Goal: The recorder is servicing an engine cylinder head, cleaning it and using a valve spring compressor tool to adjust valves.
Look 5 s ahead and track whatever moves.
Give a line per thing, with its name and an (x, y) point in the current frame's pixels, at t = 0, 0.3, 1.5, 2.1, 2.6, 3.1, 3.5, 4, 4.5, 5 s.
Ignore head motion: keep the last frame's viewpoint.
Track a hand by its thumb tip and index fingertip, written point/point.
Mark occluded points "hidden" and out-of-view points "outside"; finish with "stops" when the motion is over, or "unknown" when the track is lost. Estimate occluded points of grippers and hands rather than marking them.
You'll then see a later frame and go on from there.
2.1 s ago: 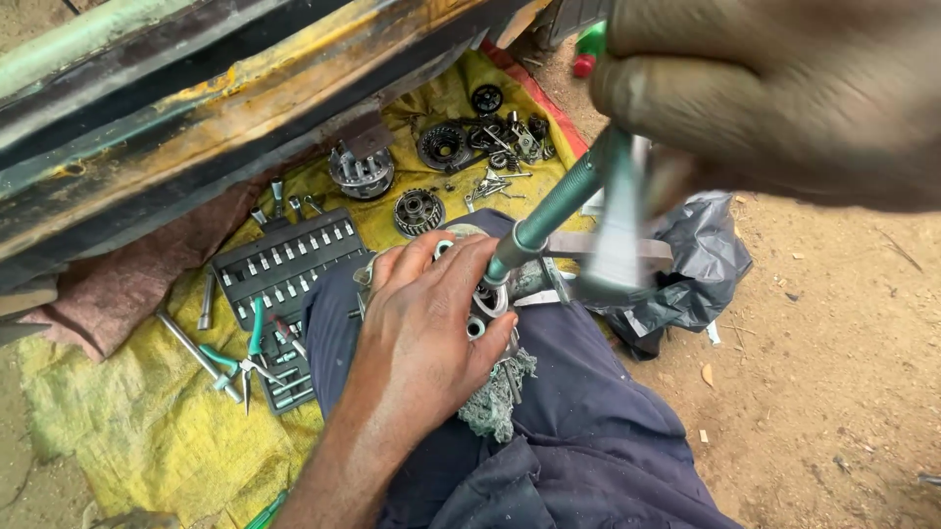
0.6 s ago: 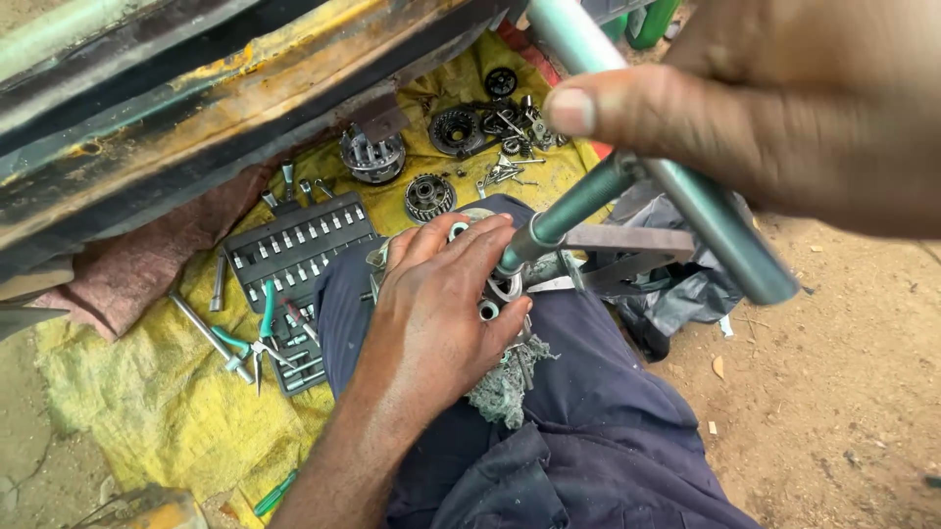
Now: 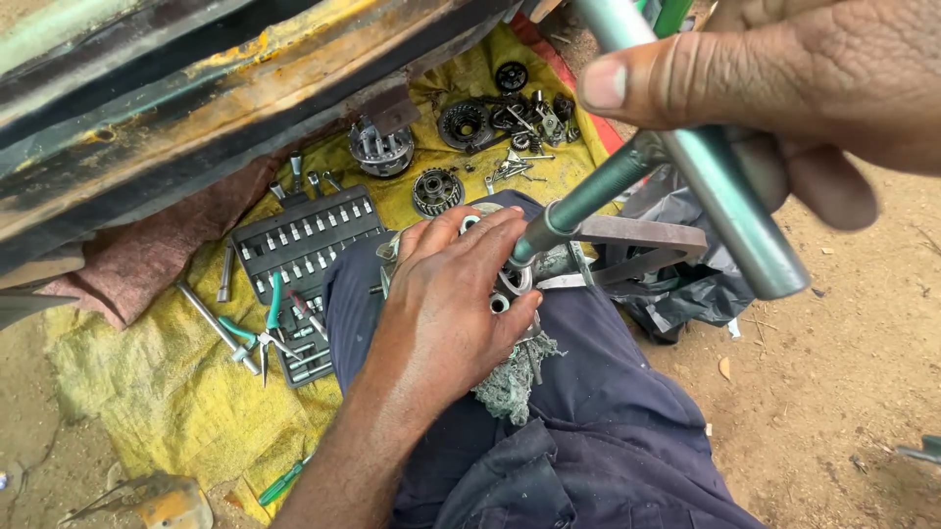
valve spring compressor with T-handle: (588, 198) (597, 195) (604, 195) (600, 196) (595, 195) (594, 193) (594, 190) (593, 192) (602, 185) (598, 181)
left hand: (535, 301)/(521, 223) (538, 301)/(522, 218) (536, 298)/(537, 212) (535, 297)/(530, 215) (535, 298)/(529, 216) (537, 295)/(530, 213) (535, 294)/(527, 215) (532, 297)/(522, 213) (533, 296)/(523, 205) (528, 290)/(517, 190)
right hand: (616, 106)/(701, 151) (630, 120)/(684, 122) (653, 90)/(602, 76) (603, 108)/(687, 157) (602, 68)/(668, 125) (782, 118)/(801, 113) (605, 70)/(618, 56) (627, 76)/(630, 46) (638, 91)/(657, 63) (654, 363)/(633, 307)

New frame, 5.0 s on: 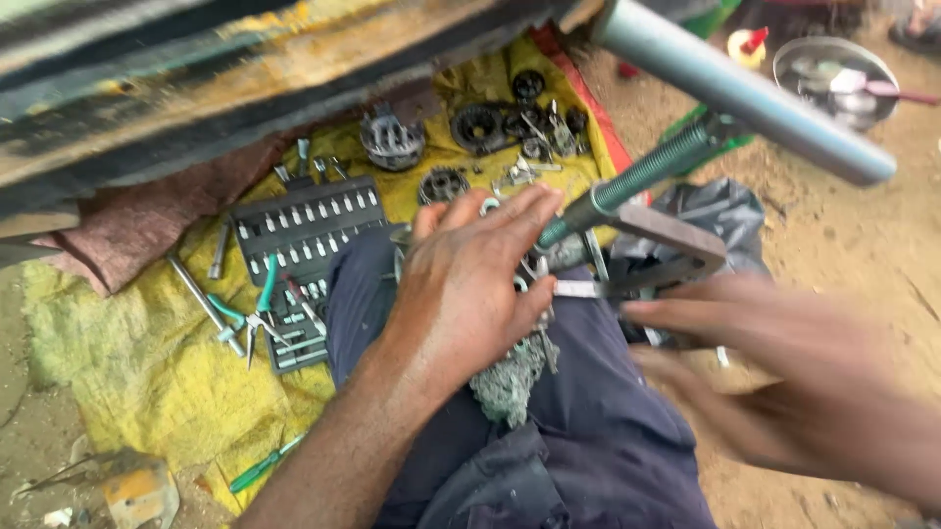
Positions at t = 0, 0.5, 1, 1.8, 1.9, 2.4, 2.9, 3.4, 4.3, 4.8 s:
valve spring compressor with T-handle: (632, 184) (621, 178) (623, 181) (623, 189) (620, 186) (624, 186) (633, 194) (622, 171) (615, 173) (609, 175)
metal engine cylinder head: (503, 272) (497, 274) (497, 273) (502, 274) (498, 271) (498, 271) (496, 284) (492, 281) stops
left hand: (550, 282)/(552, 184) (541, 280)/(544, 190) (542, 282)/(547, 191) (544, 284)/(548, 194) (549, 285)/(547, 193) (550, 282)/(548, 195) (549, 257)/(555, 232) (544, 237)/(547, 215) (551, 277)/(547, 239) (550, 263)/(532, 219)
right hand: (669, 363)/(655, 307) (548, 299)/(546, 243) (555, 304)/(535, 235) (555, 314)/(535, 231) (547, 317)/(531, 234) (555, 303)/(582, 236) (559, 289)/(565, 245) (540, 286)/(538, 250) unknown

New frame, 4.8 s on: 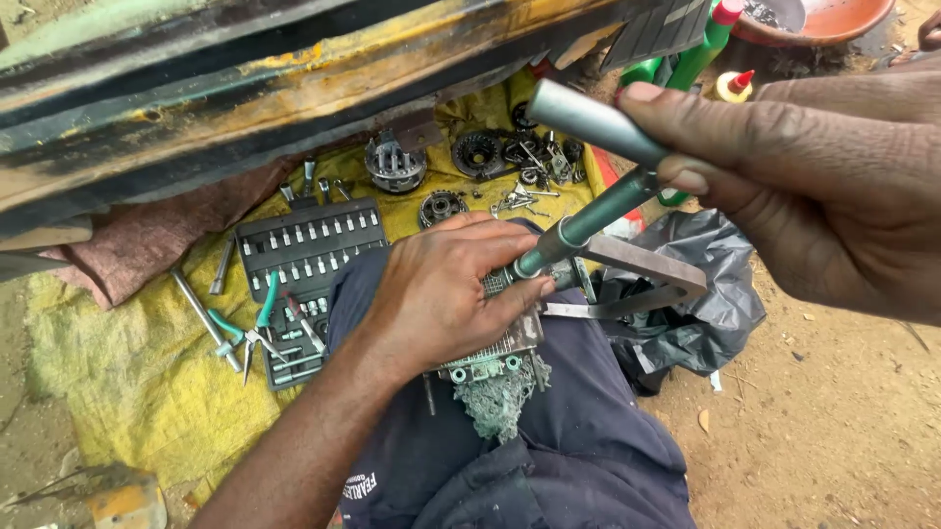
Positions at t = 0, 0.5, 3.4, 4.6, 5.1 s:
metal engine cylinder head: (490, 304) (498, 302) (313, 403) (478, 322) (470, 318)
small green-handled screwdriver: hidden hidden (436, 258) (609, 179) (538, 202)
left hand: (547, 291)/(530, 249) (528, 360)/(536, 226) (295, 461)/(285, 405) (517, 377)/(529, 237) (512, 376)/(528, 236)
right hand: (677, 160)/(634, 94) (678, 153)/(639, 95) (428, 267)/(430, 254) (632, 190)/(630, 131) (549, 221)/(525, 152)

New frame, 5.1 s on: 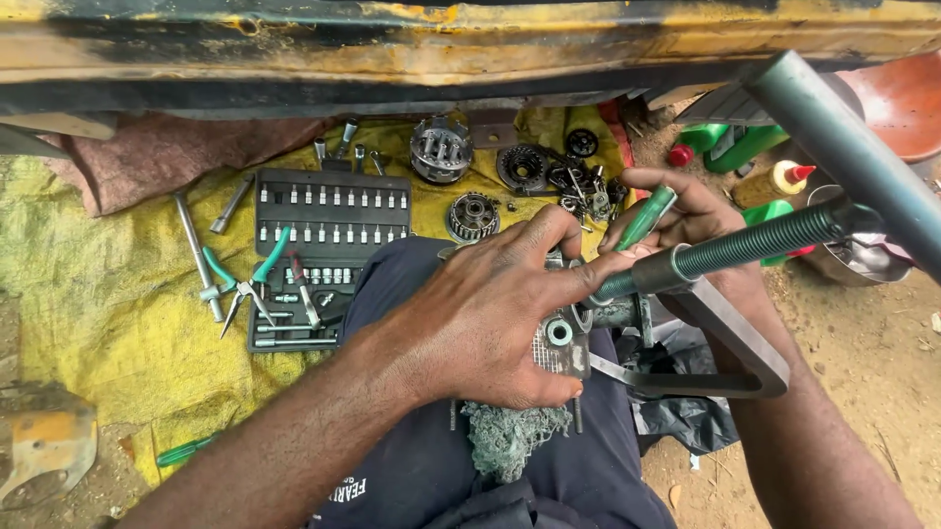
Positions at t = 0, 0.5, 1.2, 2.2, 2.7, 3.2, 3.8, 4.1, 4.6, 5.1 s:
small green-handled screwdriver: (635, 229) (657, 245) (649, 253) (642, 245) (647, 247) stops
right hand: (648, 252)/(633, 175) (679, 281)/(673, 217) (674, 288)/(659, 237) (658, 271)/(638, 178) (671, 287)/(644, 189) (662, 282)/(642, 198) (672, 286)/(646, 191) (669, 285)/(641, 184) (665, 288)/(639, 185) (668, 290)/(646, 189)

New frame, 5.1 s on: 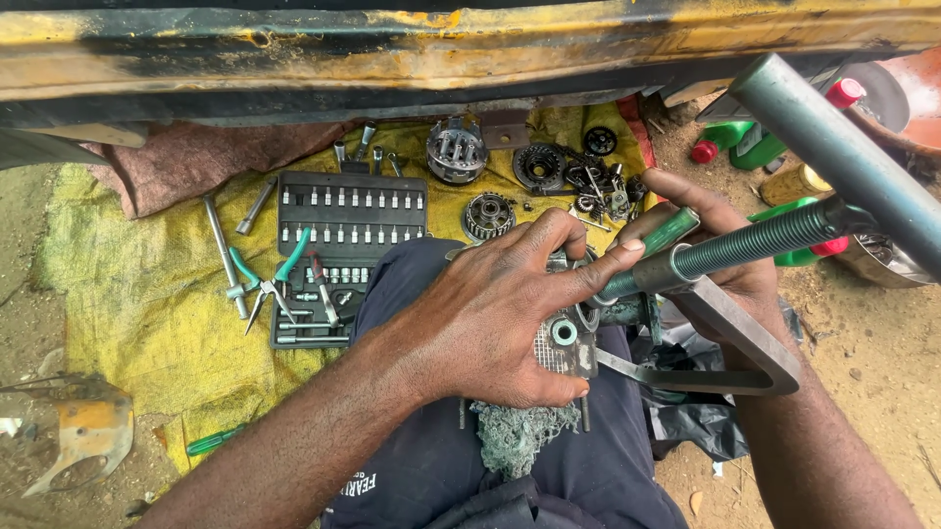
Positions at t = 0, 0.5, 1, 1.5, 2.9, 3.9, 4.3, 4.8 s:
valve spring compressor with T-handle: (710, 256) (709, 258) (709, 256) (709, 256) (707, 263) (745, 266) (736, 263) (696, 263)
metal engine cylinder head: (543, 326) (544, 327) (544, 326) (544, 323) (557, 323) stops
left hand: (579, 402)/(635, 248) (578, 402)/(637, 252) (579, 404)/(636, 250) (578, 394)/(636, 251) (580, 391)/(621, 265) (591, 395)/(635, 262) (590, 392)/(628, 262) (587, 391)/(621, 266)
right hand: (675, 280)/(654, 179) (684, 279)/(651, 172) (670, 277)/(641, 186) (644, 264)/(643, 219) (861, 278)/(796, 226) (821, 194)/(829, 185) (853, 301)/(840, 170) (843, 140)/(836, 167)

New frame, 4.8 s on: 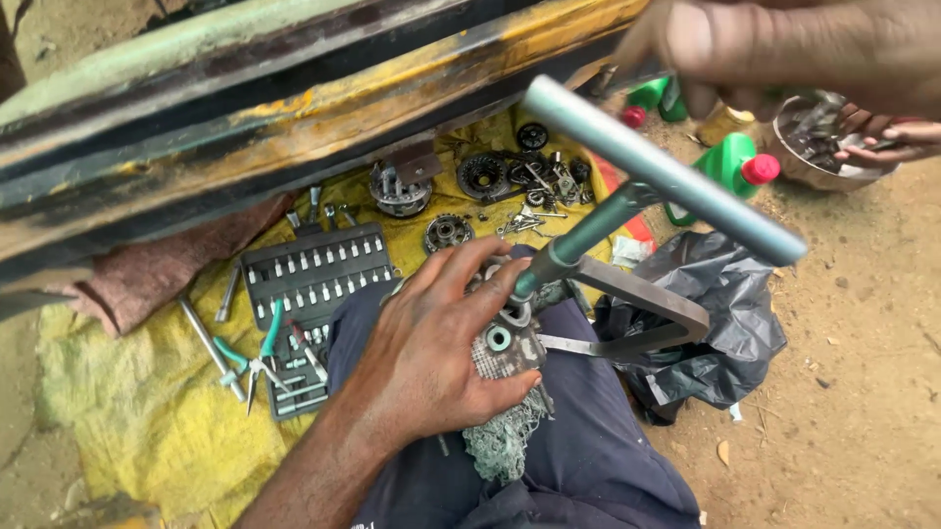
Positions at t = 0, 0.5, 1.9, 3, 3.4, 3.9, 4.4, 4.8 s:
valve spring compressor with T-handle: (588, 235) (598, 222) (599, 224) (604, 225) (598, 222) (584, 240) (563, 252) (536, 268)
metal engine cylinder head: (487, 328) (481, 327) (480, 333) (486, 331) (483, 329) (455, 334) (457, 334) (452, 343)
small green-handled screwdriver: hidden (607, 192) (555, 226) (553, 226) (612, 171) hidden hidden hidden
left hand: (526, 379)/(524, 257) (525, 378)/(529, 251) (527, 377)/(533, 246) (532, 377)/(537, 245) (533, 379)/(529, 253) (514, 314)/(514, 271) (510, 307)/(500, 298) (527, 311)/(514, 293)
right hand: (667, 92)/(680, 115) (617, 214)/(608, 154) (562, 250)/(555, 203) (560, 252)/(554, 199) (605, 181)/(618, 148) (575, 240)/(580, 235) unknown

